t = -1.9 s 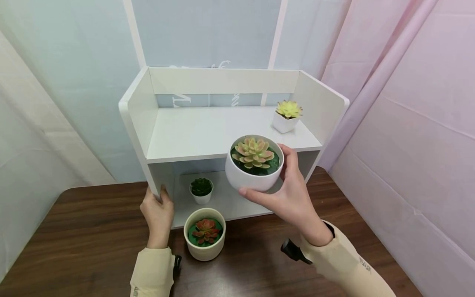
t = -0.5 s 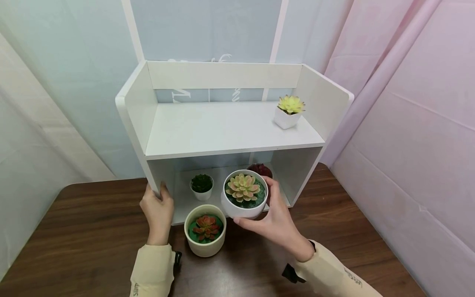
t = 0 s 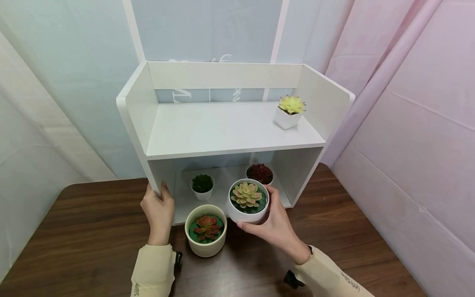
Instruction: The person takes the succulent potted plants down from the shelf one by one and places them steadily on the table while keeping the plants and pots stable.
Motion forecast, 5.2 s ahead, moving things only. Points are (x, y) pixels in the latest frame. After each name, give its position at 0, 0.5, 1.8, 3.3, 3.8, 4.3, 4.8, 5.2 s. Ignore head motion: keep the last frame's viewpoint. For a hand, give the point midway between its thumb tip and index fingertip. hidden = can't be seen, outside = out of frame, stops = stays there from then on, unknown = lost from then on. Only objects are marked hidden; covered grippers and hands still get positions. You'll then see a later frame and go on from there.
pale rosette succulent in round white pot: (247, 201) (247, 208) (245, 222) (245, 225) stops
right hand: (254, 206) (254, 213) (252, 227) (252, 231) (252, 231) (253, 230) (256, 229) (259, 225)

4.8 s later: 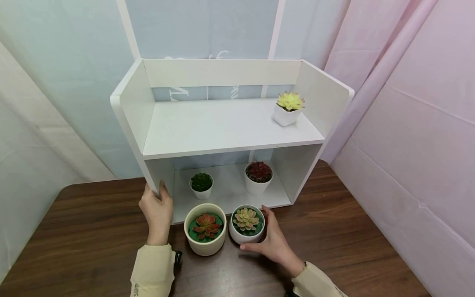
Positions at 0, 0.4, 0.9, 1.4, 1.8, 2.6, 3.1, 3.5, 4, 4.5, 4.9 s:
right hand: (256, 228) (259, 223) (261, 217) (267, 209) (267, 207) (272, 199) (275, 194) (275, 191) (276, 185) (279, 180) (283, 174)

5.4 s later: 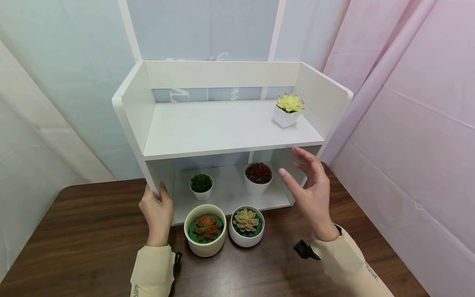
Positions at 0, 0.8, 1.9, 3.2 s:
right hand: (293, 161) (297, 135) (299, 118) (295, 113)

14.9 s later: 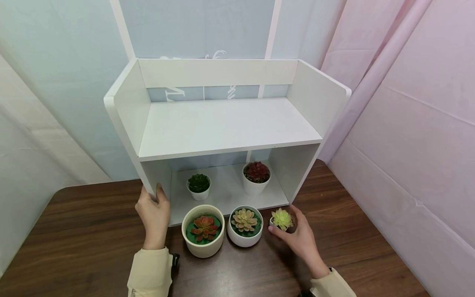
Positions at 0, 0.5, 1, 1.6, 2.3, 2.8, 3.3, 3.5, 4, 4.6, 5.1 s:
right hand: (285, 217) (280, 213) (273, 205) (259, 199) (242, 192) (232, 188) (222, 185) (219, 186) (212, 183) (208, 183) (205, 184)

